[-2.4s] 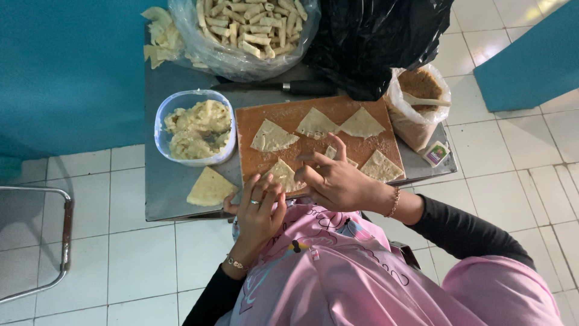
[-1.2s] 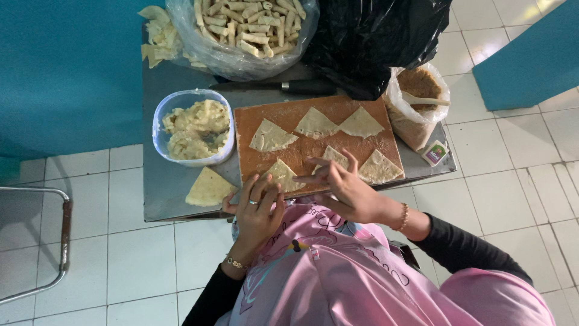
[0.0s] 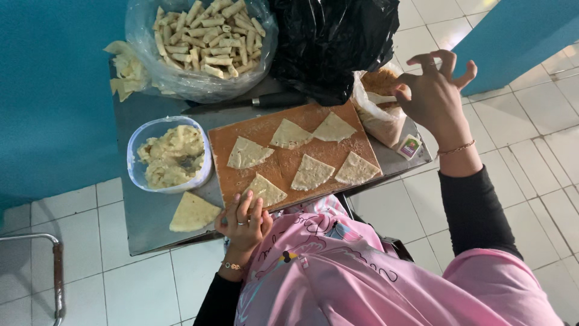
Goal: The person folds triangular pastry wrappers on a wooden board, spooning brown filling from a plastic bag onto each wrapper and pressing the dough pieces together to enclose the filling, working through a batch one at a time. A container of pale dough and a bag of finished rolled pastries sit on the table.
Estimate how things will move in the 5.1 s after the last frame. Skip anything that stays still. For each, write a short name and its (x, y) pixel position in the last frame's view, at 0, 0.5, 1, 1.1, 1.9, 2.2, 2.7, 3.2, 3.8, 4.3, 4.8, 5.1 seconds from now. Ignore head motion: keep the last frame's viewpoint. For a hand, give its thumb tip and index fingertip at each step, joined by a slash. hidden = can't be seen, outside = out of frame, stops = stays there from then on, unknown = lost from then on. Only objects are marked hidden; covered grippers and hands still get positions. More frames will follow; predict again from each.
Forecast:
cream plastic spoon: (384, 99) (387, 94) (390, 99) (393, 100) (333, 157) (283, 176) (278, 179) (280, 178) (331, 155) (340, 155) (339, 153) (359, 154)
left hand: (265, 206)/(261, 195) (265, 206)/(259, 194) (262, 209)/(259, 199) (262, 207)/(260, 199) (250, 202)/(254, 190) (242, 219)/(249, 201) (253, 212)/(257, 193) (252, 215)/(256, 197) (286, 199)/(294, 179) (298, 193)/(310, 172) (301, 196)/(309, 173) (313, 195)/(325, 173)
right hand: (395, 93)/(399, 93) (397, 94)/(401, 95) (401, 95)/(400, 93) (408, 97)/(406, 96) (355, 152)/(353, 149) (303, 173)/(304, 170) (299, 178)/(301, 174) (300, 175)/(301, 174) (355, 154)/(353, 149) (354, 156)/(352, 151) (355, 151)/(352, 147) (381, 153)/(378, 148)

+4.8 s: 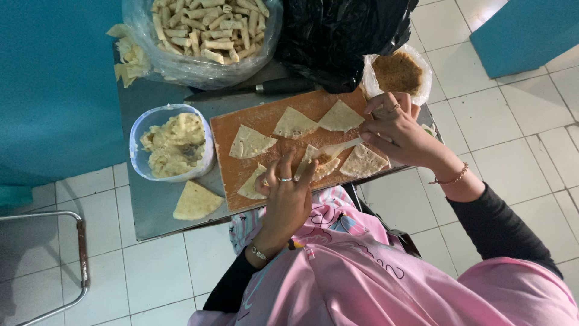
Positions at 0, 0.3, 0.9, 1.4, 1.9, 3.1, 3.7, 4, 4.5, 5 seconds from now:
cream plastic spoon: (344, 146) (364, 148) (380, 156) (384, 156) (425, 102) (336, 91) (267, 121) (267, 124) (270, 125) (274, 117)
left hand: (308, 185)/(315, 163) (320, 185)/(332, 162) (343, 171)/(366, 158) (340, 174)/(363, 158) (351, 172)/(358, 165) (276, 145)/(277, 135) (227, 162)/(238, 147) (238, 166)/(247, 151) (237, 164)/(247, 147) (238, 163)/(249, 138)
right hand: (364, 141)/(362, 135) (393, 143)/(390, 138) (412, 160)/(412, 155) (415, 160)/(416, 156) (460, 115)/(460, 119) (361, 77)/(359, 83) (280, 113)/(283, 114) (283, 117)/(285, 118) (285, 118)/(288, 120) (296, 111)/(296, 110)

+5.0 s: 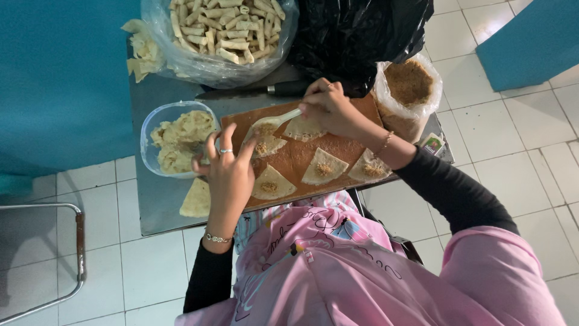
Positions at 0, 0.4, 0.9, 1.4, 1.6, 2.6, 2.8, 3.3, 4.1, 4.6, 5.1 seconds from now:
cream plastic spoon: (281, 119) (327, 106) (326, 106) (325, 107) (325, 107) (363, 101) (367, 106) (368, 107) (376, 98) (427, 93) (427, 93)
left hand: (243, 162)/(256, 138) (271, 136)/(295, 119) (277, 140)/(296, 117) (279, 139)/(298, 119) (279, 140)/(300, 120) (315, 134)/(341, 112) (316, 136)/(346, 113) (317, 139)/(343, 120) (326, 127)/(345, 112) (330, 126)/(320, 119) (306, 183)/(298, 180)
right hand: (304, 114)/(303, 113) (348, 100)/(347, 98) (342, 101)/(343, 103) (340, 101)/(341, 101) (342, 100)/(343, 100) (384, 99)/(383, 99) (383, 106)/(385, 103) (383, 107)/(383, 102) (400, 98)/(397, 96) (457, 101)/(455, 97) (335, 173)/(342, 159)

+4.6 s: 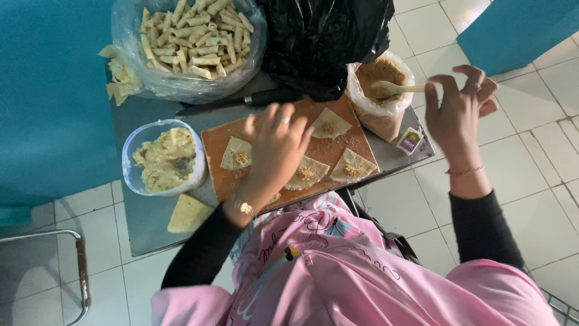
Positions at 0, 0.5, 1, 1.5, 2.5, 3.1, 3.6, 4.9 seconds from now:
triangular pastry wrapper: (307, 173) (307, 173) (307, 170) (307, 169) (308, 165) (306, 162) (306, 162) (305, 157)
left hand: (312, 130)/(302, 123) (295, 187)/(288, 186) (298, 182)/(295, 171) (314, 181)/(310, 162) (310, 180)/(310, 172) (308, 173)/(304, 170) (309, 178)/(303, 166) (298, 176)/(297, 157)
right hand: (434, 93)/(432, 90) (323, 175)/(328, 161) (319, 171)/(322, 161) (323, 179)/(322, 156) (324, 180)/(311, 152) (316, 178)/(313, 167) (319, 181)/(311, 172) (321, 175)/(306, 159)

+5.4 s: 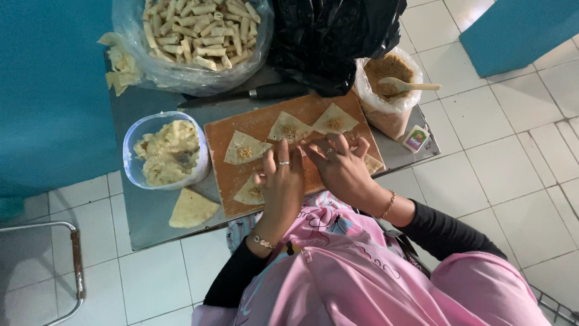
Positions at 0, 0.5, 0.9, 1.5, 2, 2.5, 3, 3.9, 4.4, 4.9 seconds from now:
triangular pastry wrapper: (373, 164) (373, 164) (373, 164) (373, 164) (359, 166) (362, 165) (361, 159) (360, 154) stops
left hand: (296, 170)/(295, 147) (292, 171)/(290, 164) (295, 168)/(288, 170) (332, 172)/(322, 162) (344, 174)/(341, 168) (353, 169)/(357, 157) (358, 172)/(363, 158) (355, 164)/(355, 156) (354, 169)/(353, 152) (347, 169)/(350, 158)
right hand: (320, 166)/(304, 146) (311, 157)/(301, 144) (297, 135)/(301, 131) (365, 135)/(357, 120) (377, 167)/(382, 161) (376, 166)/(382, 152) (371, 171)/(372, 149) (368, 166)/(364, 163) (364, 173)/(363, 165) (364, 164)/(360, 158)

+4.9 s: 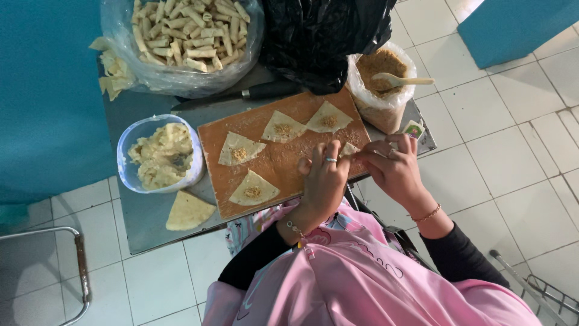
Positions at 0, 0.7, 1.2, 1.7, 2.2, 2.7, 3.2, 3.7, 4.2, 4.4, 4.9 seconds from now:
triangular pastry wrapper: (350, 151) (349, 149) (348, 148) (346, 141) (330, 143) hidden hidden hidden hidden hidden hidden
left hand: (345, 166)/(348, 155) (344, 165)/(348, 150) (338, 163)/(342, 144) (335, 158)/(339, 132) (241, 199)/(239, 187) (240, 194)/(230, 185) (247, 193)/(242, 191) (251, 190)/(246, 177) (255, 193)/(255, 173) (255, 204)/(259, 179) (254, 193)/(258, 186)
right hand: (362, 161)/(357, 155) (356, 163)/(353, 152) (359, 163)/(352, 150) (356, 156)/(348, 141) (338, 150)/(330, 142) (268, 152)/(251, 127) (275, 192)/(279, 182) (274, 192)/(277, 172) (271, 204)/(269, 178) (275, 204)/(269, 178) (269, 203)/(265, 179)

